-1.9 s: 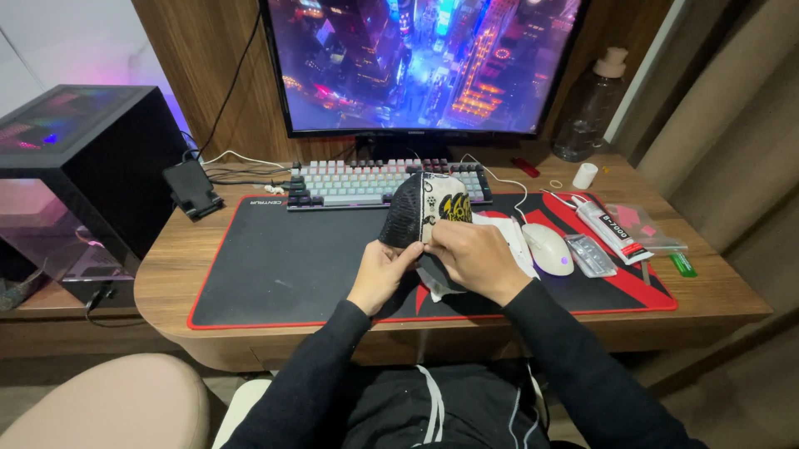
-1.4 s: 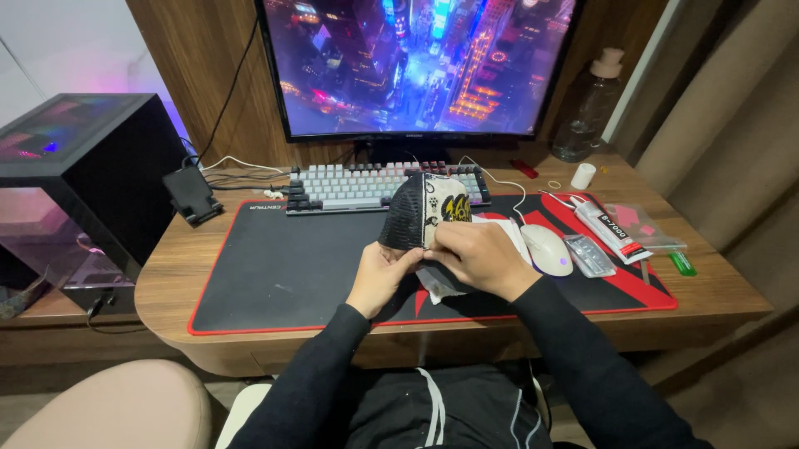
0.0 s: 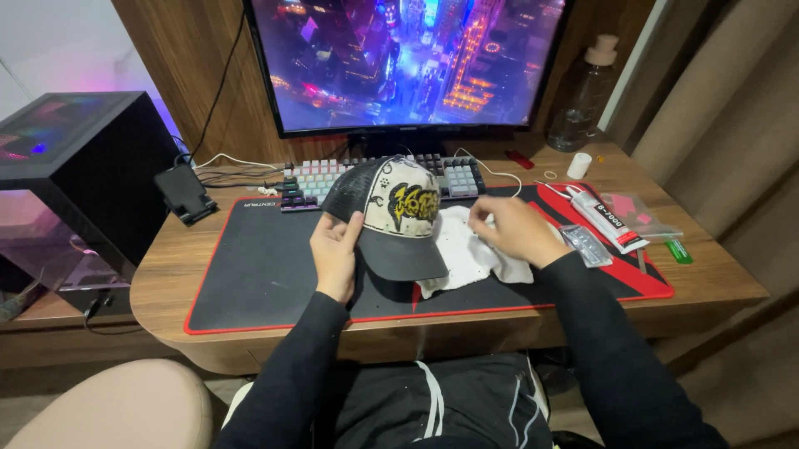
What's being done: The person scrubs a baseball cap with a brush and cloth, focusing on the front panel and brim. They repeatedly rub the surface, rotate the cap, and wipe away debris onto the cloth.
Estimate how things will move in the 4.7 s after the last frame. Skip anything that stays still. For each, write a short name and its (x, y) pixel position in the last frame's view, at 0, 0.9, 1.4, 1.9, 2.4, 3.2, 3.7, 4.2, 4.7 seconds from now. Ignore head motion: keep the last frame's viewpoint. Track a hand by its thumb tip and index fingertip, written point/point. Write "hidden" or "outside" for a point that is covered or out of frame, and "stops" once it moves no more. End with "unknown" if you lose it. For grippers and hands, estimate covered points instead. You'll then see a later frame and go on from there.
black and cream baseball cap with yellow lettering: (390, 215) (357, 173) (357, 176) (380, 197) (385, 201) (422, 186) (443, 172) (432, 177) (420, 187)
white cloth with dark specks: (469, 254) (460, 250) (450, 256) (450, 270) stops
small thin cleaning pick: hidden hidden hidden (468, 239) (473, 230) (503, 244) (512, 243) (499, 247) (484, 252)
left hand: (361, 205)/(352, 201) (317, 187)/(312, 189) (320, 185)/(315, 190) (345, 216)/(343, 218) (352, 211)/(347, 210) (402, 219)/(388, 206) (420, 248)/(423, 230) (416, 224)/(418, 210) (410, 223)/(409, 225)
right hand: (469, 225)/(473, 224) (413, 270)/(413, 265) (408, 245)/(398, 250) (466, 247)/(466, 245) (471, 248)/(470, 239) (477, 195)/(474, 196) (494, 185)/(505, 197) (479, 193)/(489, 204) (470, 200)/(469, 202)

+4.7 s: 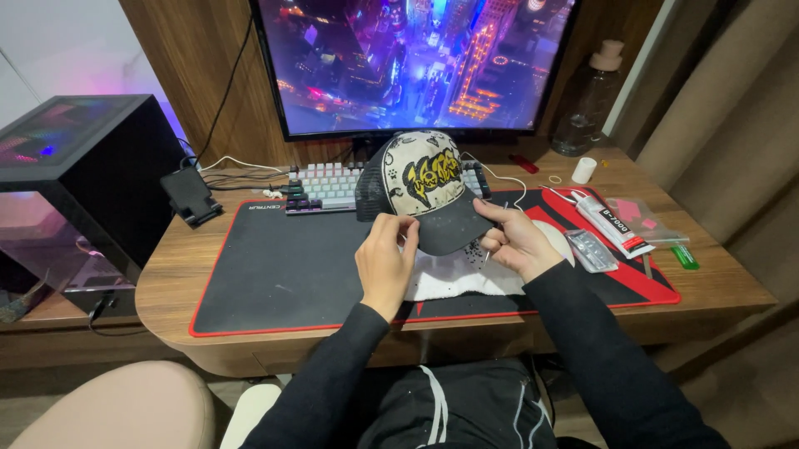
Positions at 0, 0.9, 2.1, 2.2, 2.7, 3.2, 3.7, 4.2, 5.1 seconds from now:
black and cream baseball cap with yellow lettering: (423, 188) (450, 167) (436, 207) (440, 208) (429, 229) (407, 220) (404, 220) (405, 215) (402, 222)
small thin cleaning pick: (487, 253) (512, 240) hidden hidden hidden (488, 197) (441, 211) (442, 231) (426, 237)
left hand: (413, 224)/(413, 226) (397, 231)/(397, 212) (416, 217)/(417, 228) (422, 219)/(424, 232) (413, 227)/(416, 242) (405, 224)/(411, 241) (410, 227)/(414, 240) (408, 228)/(409, 241) (418, 234)/(417, 247)
right hand: (473, 201)/(473, 204) (500, 185)/(503, 189) (486, 193)/(487, 191) (486, 193)/(490, 186) (479, 200)/(480, 216) (467, 219)/(472, 181) (444, 216)/(438, 209) (443, 218)/(443, 222) (430, 240)/(429, 235)

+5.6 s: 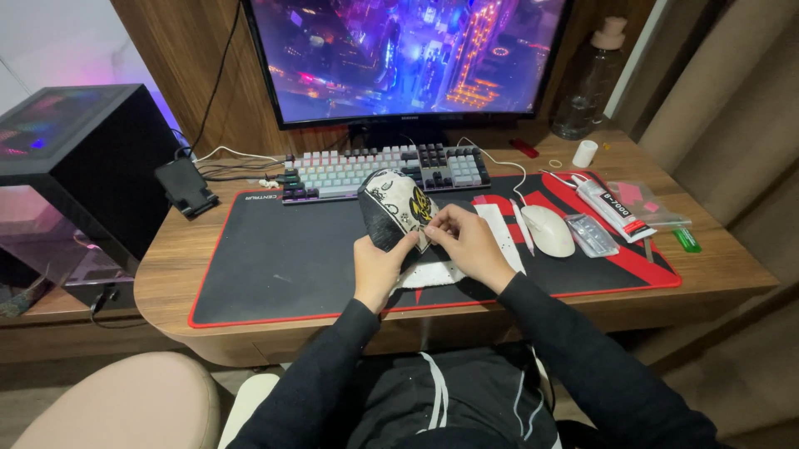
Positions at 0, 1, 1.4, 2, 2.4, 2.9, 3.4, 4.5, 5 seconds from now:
left hand: (421, 226)/(414, 230) (426, 229)/(415, 231) (427, 231)/(415, 233) (425, 232)/(412, 232) (425, 235)/(414, 234) (429, 237)/(419, 239) stops
right hand: (428, 230)/(429, 229) (430, 226)/(434, 227) (429, 229)/(434, 228) (430, 234)/(433, 232) (429, 236)/(433, 235) (429, 240)/(432, 238) (429, 243)/(431, 244) (433, 246)/(438, 247) (430, 238)/(435, 249)

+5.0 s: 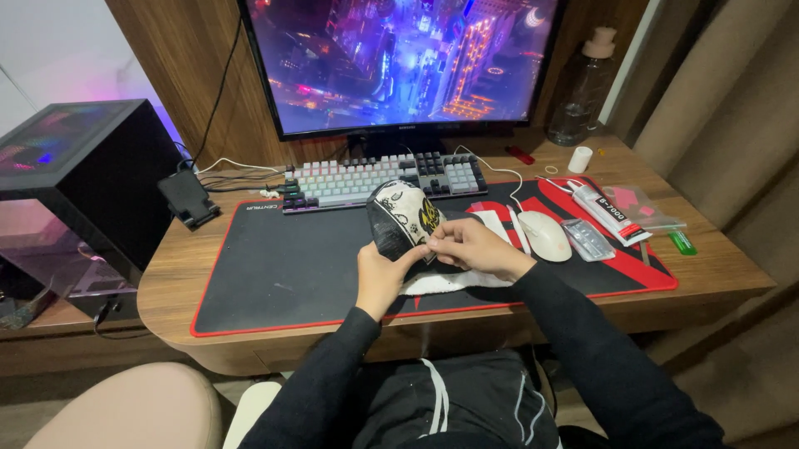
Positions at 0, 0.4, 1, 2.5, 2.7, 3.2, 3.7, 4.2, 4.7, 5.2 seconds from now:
black and cream baseball cap with yellow lettering: (409, 221) (412, 222) (392, 225) stops
left hand: (431, 247)/(415, 240) (430, 246)/(415, 240) (400, 231)/(385, 231) (405, 232)/(407, 247) (408, 234)/(409, 248) (420, 233)/(413, 244) (415, 237)/(407, 243) (418, 235)/(408, 240) stops
right hand: (427, 243)/(433, 254) (445, 222)/(446, 231) (485, 235)/(494, 238) (430, 240)/(429, 239) (430, 240)/(432, 240) (429, 241)/(430, 242) (424, 242)/(431, 246) (419, 246)/(423, 246) stops

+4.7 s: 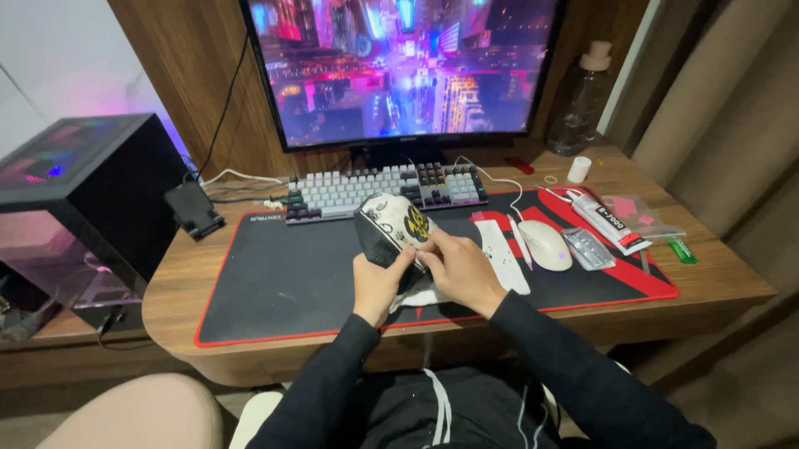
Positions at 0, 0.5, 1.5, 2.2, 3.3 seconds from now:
right hand: (422, 256)/(426, 257) (418, 253)/(423, 256) (421, 250)/(418, 243) (450, 237)/(451, 234) (436, 244)/(432, 243)

